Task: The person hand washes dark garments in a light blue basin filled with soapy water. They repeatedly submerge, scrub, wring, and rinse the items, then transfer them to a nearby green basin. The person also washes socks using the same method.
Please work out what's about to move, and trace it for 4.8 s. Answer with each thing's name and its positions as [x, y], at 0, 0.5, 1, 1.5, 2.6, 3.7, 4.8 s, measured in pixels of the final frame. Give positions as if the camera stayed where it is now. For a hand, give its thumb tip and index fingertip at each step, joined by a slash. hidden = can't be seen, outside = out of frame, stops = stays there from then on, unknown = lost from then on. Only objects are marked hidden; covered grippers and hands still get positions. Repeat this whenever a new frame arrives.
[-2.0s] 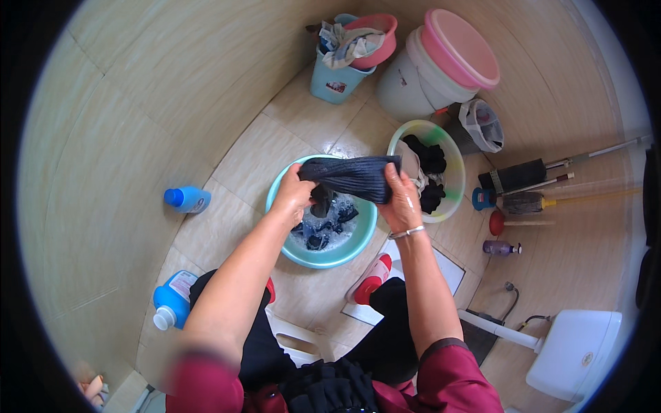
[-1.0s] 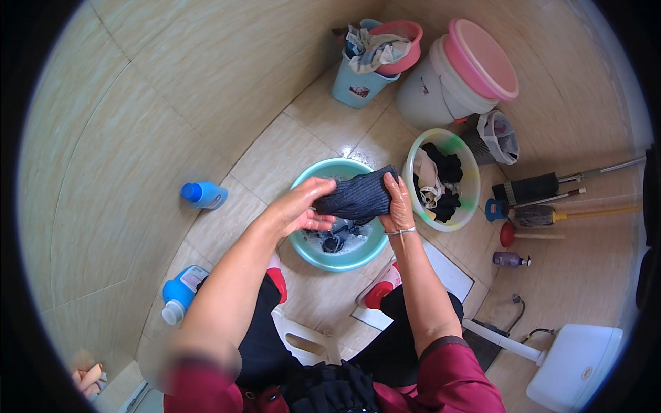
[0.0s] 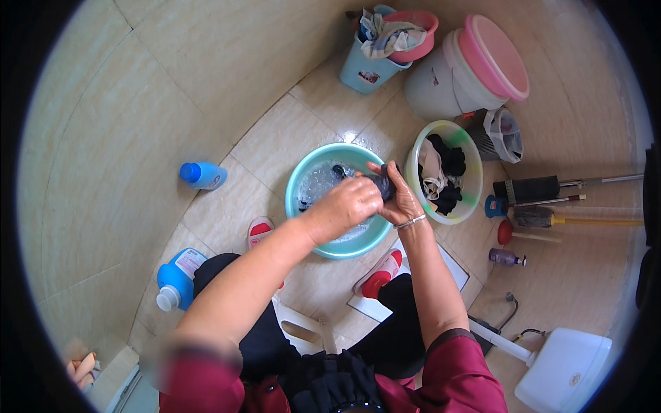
dark gray ribbed garment: [380, 185] [363, 174] [349, 194] [375, 190] [368, 165] [385, 204] [359, 255]
left hand: [369, 210]/[370, 208] [342, 150]/[348, 167] [352, 164]/[349, 164] [397, 162]/[386, 174] [354, 140]/[358, 156] [440, 236]/[422, 233] [366, 291]/[364, 286]
right hand: [388, 163]/[372, 166] [366, 189]/[369, 172] [352, 211]/[353, 200] [373, 176]/[362, 174] [379, 173]/[386, 163] [372, 181]/[364, 184] [332, 221]/[334, 230]

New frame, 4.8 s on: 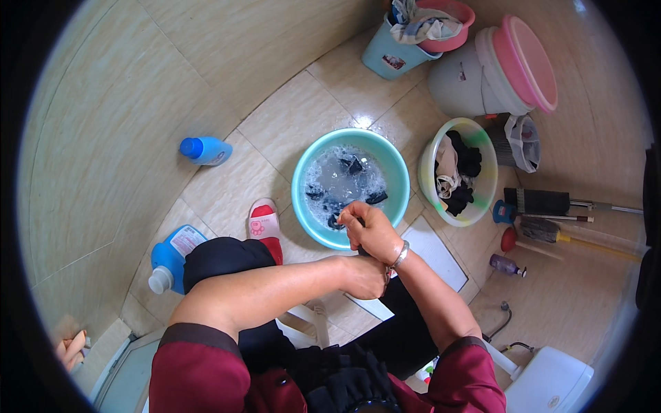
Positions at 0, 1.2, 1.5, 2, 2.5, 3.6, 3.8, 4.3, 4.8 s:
dark gray ribbed garment: [365, 251] [383, 148] [393, 154] [387, 154] [380, 161] [464, 149] stops
black socks: [344, 196] [344, 196] [344, 196] [344, 196] [344, 196] [344, 196] [344, 196] [360, 190] [380, 173]
left hand: [367, 289]/[366, 283] [356, 118]/[366, 137] [381, 141]/[380, 134] [384, 148]/[384, 150] [369, 137]/[389, 148] [367, 131]/[361, 118] [356, 114]/[351, 107] [361, 117]/[361, 109] [373, 105]/[375, 103]
right hand: [342, 214]/[342, 223] [431, 171]/[426, 151] [437, 167]/[427, 159] [433, 171]/[426, 155] [437, 173]/[429, 153] [423, 164]/[426, 158] [355, 171]/[370, 153] [330, 203]/[327, 192] [397, 188]/[399, 179]

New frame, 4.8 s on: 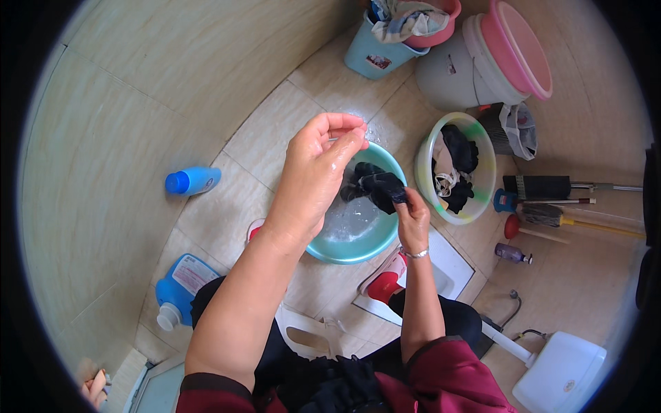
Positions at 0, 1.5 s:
black socks: [376, 187] [349, 203]
left hand: [362, 128]/[364, 123] [365, 146]/[368, 141]
right hand: [395, 199]/[396, 188] [348, 222]/[347, 212]

